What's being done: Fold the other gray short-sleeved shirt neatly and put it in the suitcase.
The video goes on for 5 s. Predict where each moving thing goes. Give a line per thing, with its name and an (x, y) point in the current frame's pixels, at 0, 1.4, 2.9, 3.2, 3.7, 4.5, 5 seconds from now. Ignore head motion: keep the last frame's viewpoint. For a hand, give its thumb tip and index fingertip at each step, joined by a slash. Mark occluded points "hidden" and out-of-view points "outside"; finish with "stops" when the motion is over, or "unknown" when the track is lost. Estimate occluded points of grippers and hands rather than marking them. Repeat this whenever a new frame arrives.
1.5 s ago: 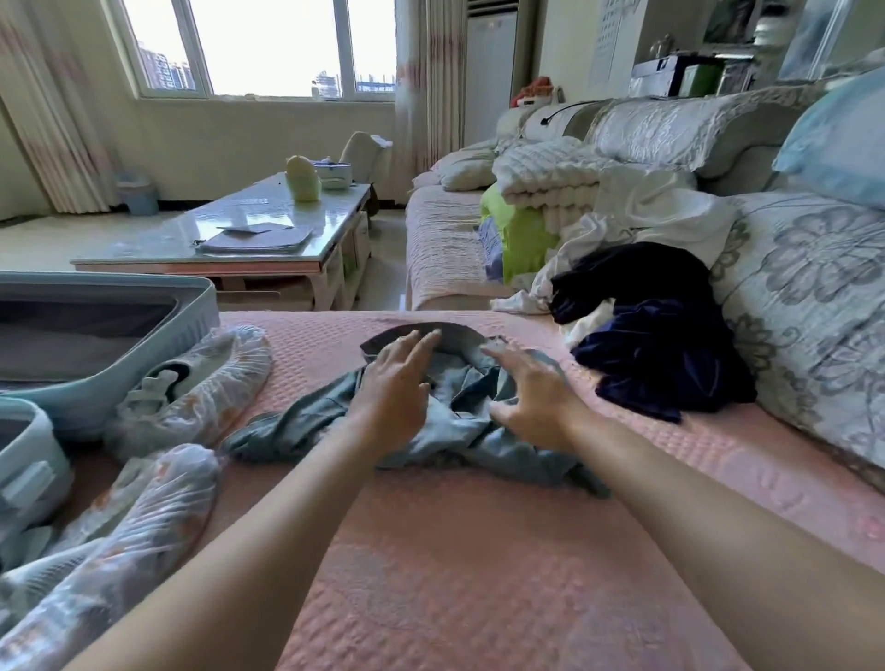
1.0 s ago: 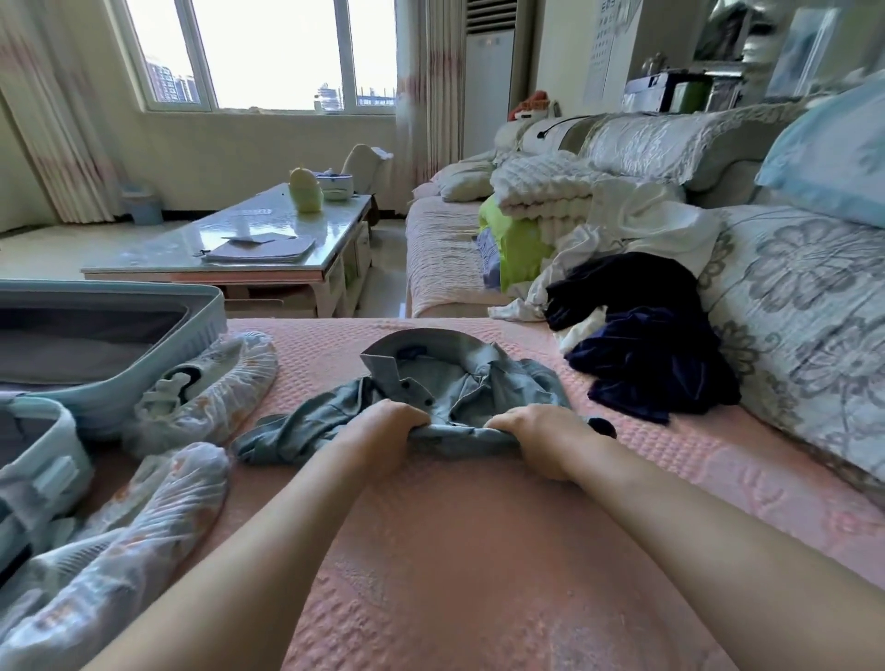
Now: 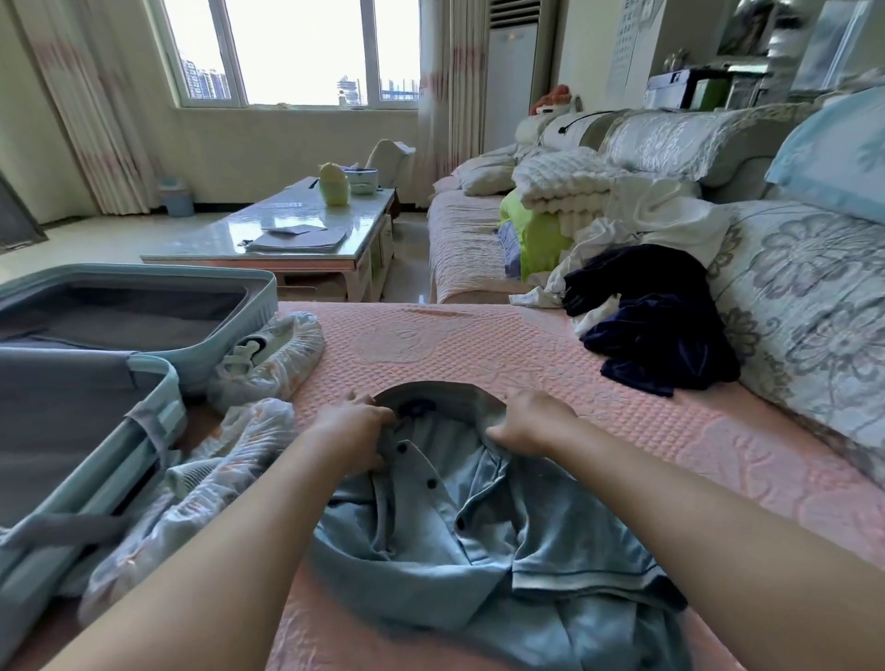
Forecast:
gray short-sleeved polo shirt: (477, 533) (499, 459) (498, 420) (509, 404) (493, 435) (474, 491) (484, 458)
left hand: (387, 459)/(396, 419) (521, 480)/(499, 450) (488, 509)/(499, 467) (476, 411)/(493, 405) (498, 471)/(500, 425) (403, 523)/(410, 539) (475, 519)/(497, 497)
right hand: (491, 429)/(510, 402) (586, 383)/(571, 382) (546, 437)/(544, 407) (565, 378)/(560, 370) (576, 439)/(538, 410) (625, 490)/(619, 511) (588, 534)/(548, 530)

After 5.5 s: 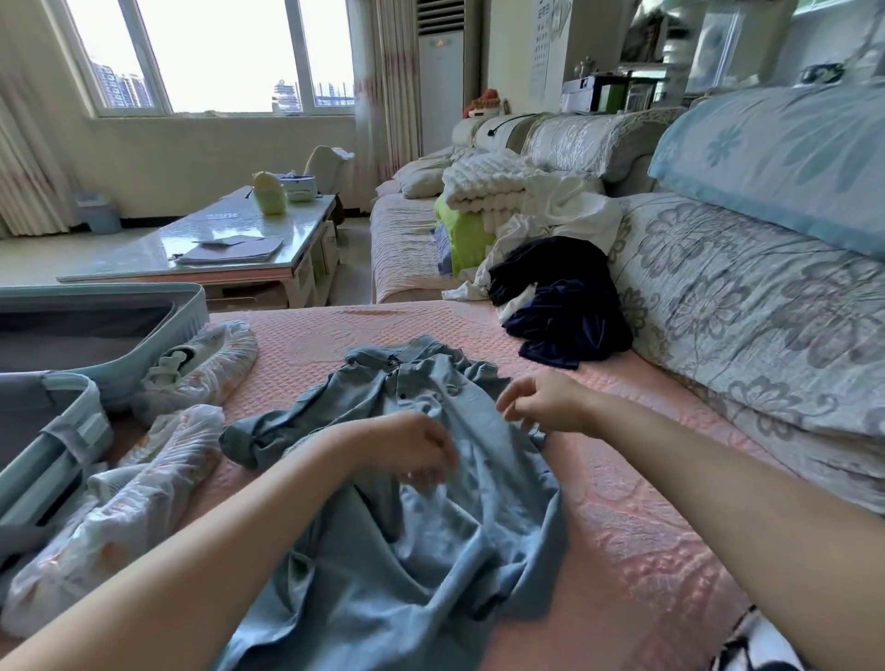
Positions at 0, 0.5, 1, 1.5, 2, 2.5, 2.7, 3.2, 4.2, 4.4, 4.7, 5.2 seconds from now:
gray short-sleeved polo shirt: (415, 505) (436, 462) (454, 447) (458, 440) (460, 431) (429, 443) (420, 443) (398, 439) (382, 426) (383, 429) (401, 431) (386, 469)
left hand: (438, 460)/(454, 471) (488, 385)/(494, 370) (477, 374)/(479, 371) (448, 341)/(442, 340) (449, 343)/(458, 316) (341, 377)/(343, 371) (334, 385)/(323, 385) (257, 351)/(253, 346) (310, 370)/(317, 352) (309, 375)/(305, 356) (313, 385)/(315, 366) (343, 467)/(343, 454)
right hand: (520, 412)/(500, 414) (510, 382)/(511, 365) (556, 358)/(548, 346) (515, 347)/(518, 348) (486, 356)/(475, 338) (411, 339)/(400, 340) (376, 353)/(359, 350) (370, 353)/(366, 352) (351, 349)/(364, 334) (345, 350)/(351, 332) (341, 384)/(346, 364) (348, 449)/(348, 442)

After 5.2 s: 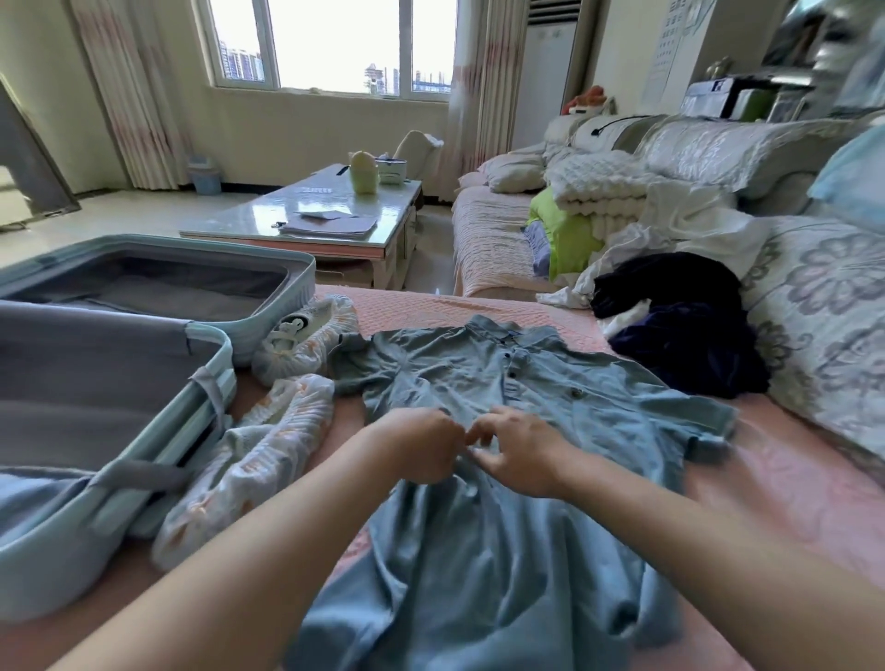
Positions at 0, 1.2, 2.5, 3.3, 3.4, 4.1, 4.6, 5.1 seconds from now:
gray short-sleeved polo shirt: (498, 477) (508, 487) (505, 430) (548, 519) (544, 505) (575, 439) (564, 448) (562, 423)
left hand: (459, 467)/(456, 453) outside/(542, 623) (470, 463)/(468, 481) (608, 503)/(622, 512) (636, 473)/(643, 475) (734, 481)/(724, 490) (547, 352)/(560, 339) (500, 298)/(501, 293)
right hand: (467, 450)/(463, 442) outside/(604, 614) (588, 468)/(557, 452) (710, 472)/(695, 473) (706, 459)/(697, 440) (733, 436)/(727, 441) (644, 364)/(625, 355) (624, 349)/(630, 342)

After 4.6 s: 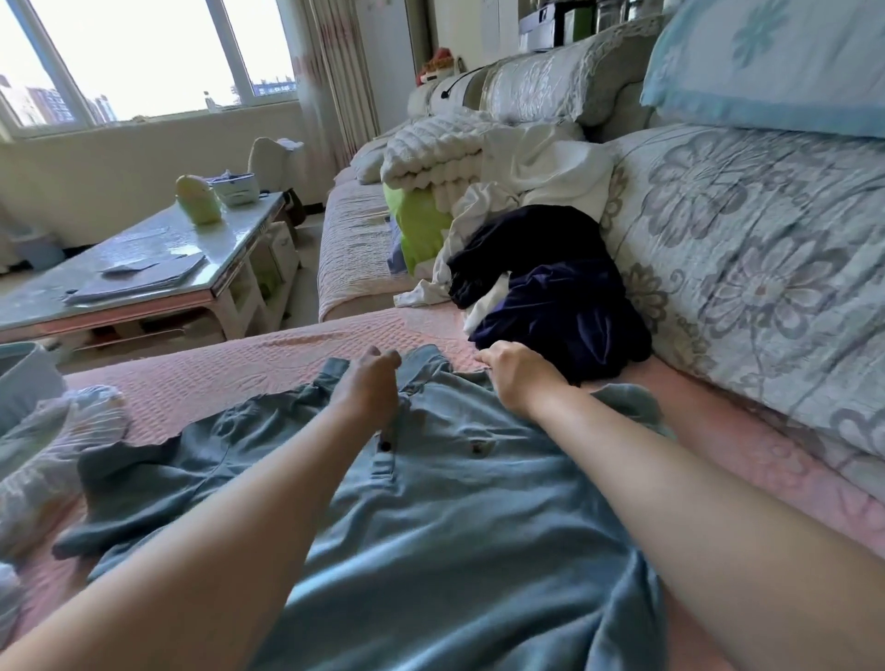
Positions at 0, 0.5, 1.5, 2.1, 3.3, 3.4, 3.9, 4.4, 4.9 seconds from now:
gray short-sleeved polo shirt: (422, 519) (425, 473) (377, 575) outside (310, 555) (311, 558) (352, 526) (361, 470) (345, 468)
left hand: (380, 387)/(397, 362) (308, 330)/(315, 321) (385, 497)/(383, 445) outside outside/(305, 658) outside/(285, 648) (257, 457)/(286, 438) (349, 541)/(361, 473) (223, 497)/(247, 505)
right hand: (501, 367)/(480, 358) (485, 346)/(490, 335) (406, 493)/(406, 441) outside (469, 617)/(422, 536) (485, 599)/(433, 542) (516, 395)/(488, 387) (417, 446)/(387, 411) (342, 495)/(293, 458)

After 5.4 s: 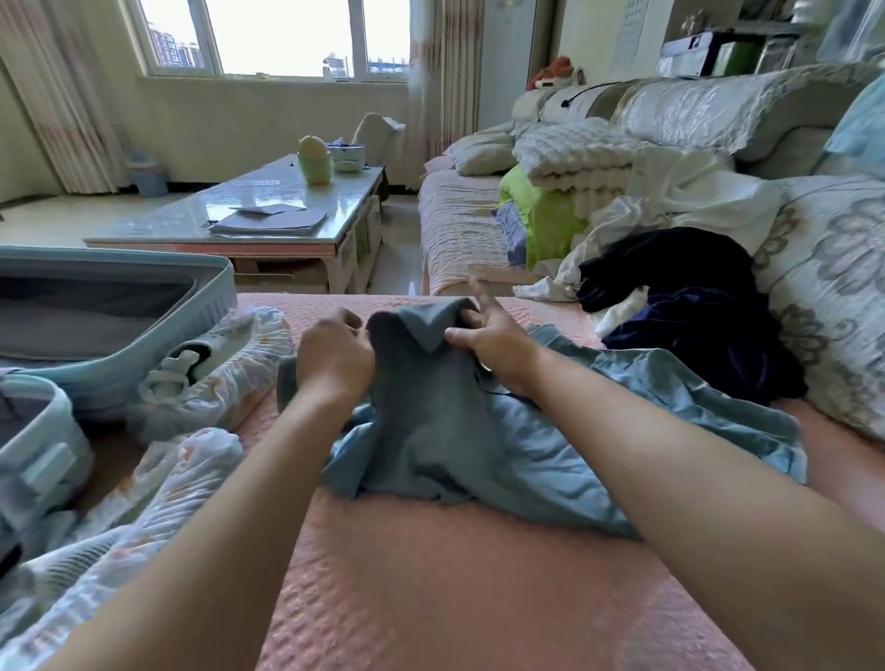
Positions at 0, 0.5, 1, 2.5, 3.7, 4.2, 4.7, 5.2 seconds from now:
gray short-sleeved polo shirt: (505, 429) (531, 422) (529, 437) (546, 583) (534, 540) (549, 528) (517, 534) (495, 531)
left hand: (360, 331)/(358, 322) (355, 429)/(346, 414) (343, 513)/(376, 461) outside (538, 432)/(521, 422) (511, 418)/(533, 396) (451, 410)/(454, 389) (329, 377)/(335, 373)
right hand: (444, 337)/(453, 292) (476, 495)/(472, 399) (553, 496)/(485, 446) outside (684, 433)/(660, 409) (730, 410)/(714, 397) (589, 410)/(570, 398) (480, 402)/(478, 393)

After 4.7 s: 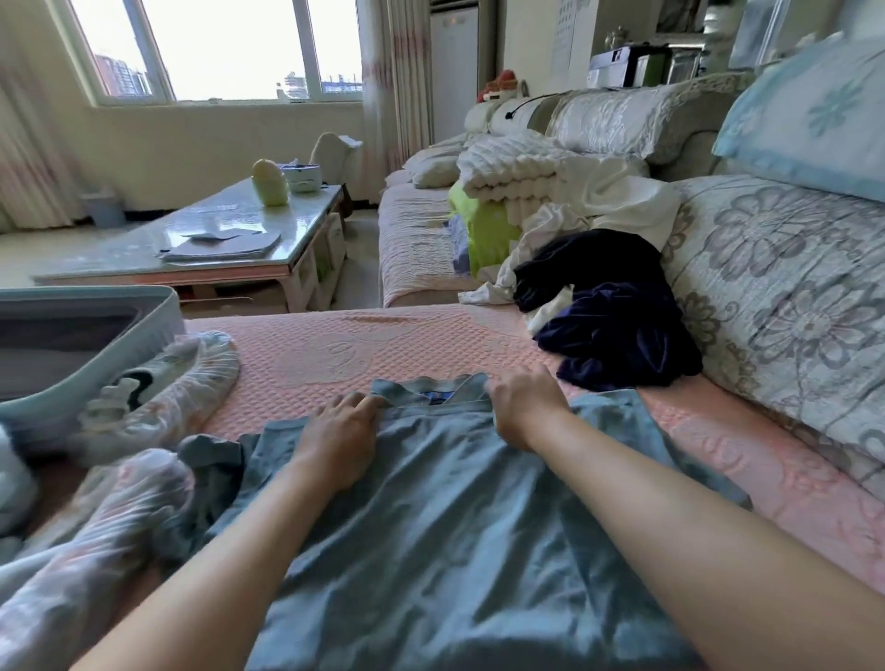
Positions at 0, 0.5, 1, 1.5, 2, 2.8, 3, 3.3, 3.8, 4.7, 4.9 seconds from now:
gray short-sleeved polo shirt: (442, 519) (424, 518) (447, 513) (456, 516) (445, 565) (453, 541) (453, 541) (464, 552) (453, 550) (386, 544) (395, 530)
left hand: (379, 412)/(385, 393) (265, 392)/(272, 388) (331, 444)/(334, 414) (195, 554)/(206, 532) (97, 617)/(154, 578) (328, 623)/(322, 545) (539, 634)/(532, 539) outside/(681, 574) (743, 572)/(747, 566) (396, 497)/(397, 505) (422, 444)/(428, 417)
right hand: (505, 401)/(493, 392) (409, 403)/(410, 394) (387, 447)/(381, 421) (305, 530)/(312, 483) (333, 652)/(262, 573) (493, 640)/(480, 547) (593, 621)/(582, 540) (727, 538)/(691, 512) (735, 489)/(687, 479) (514, 465)/(470, 437) (534, 433)/(503, 394)

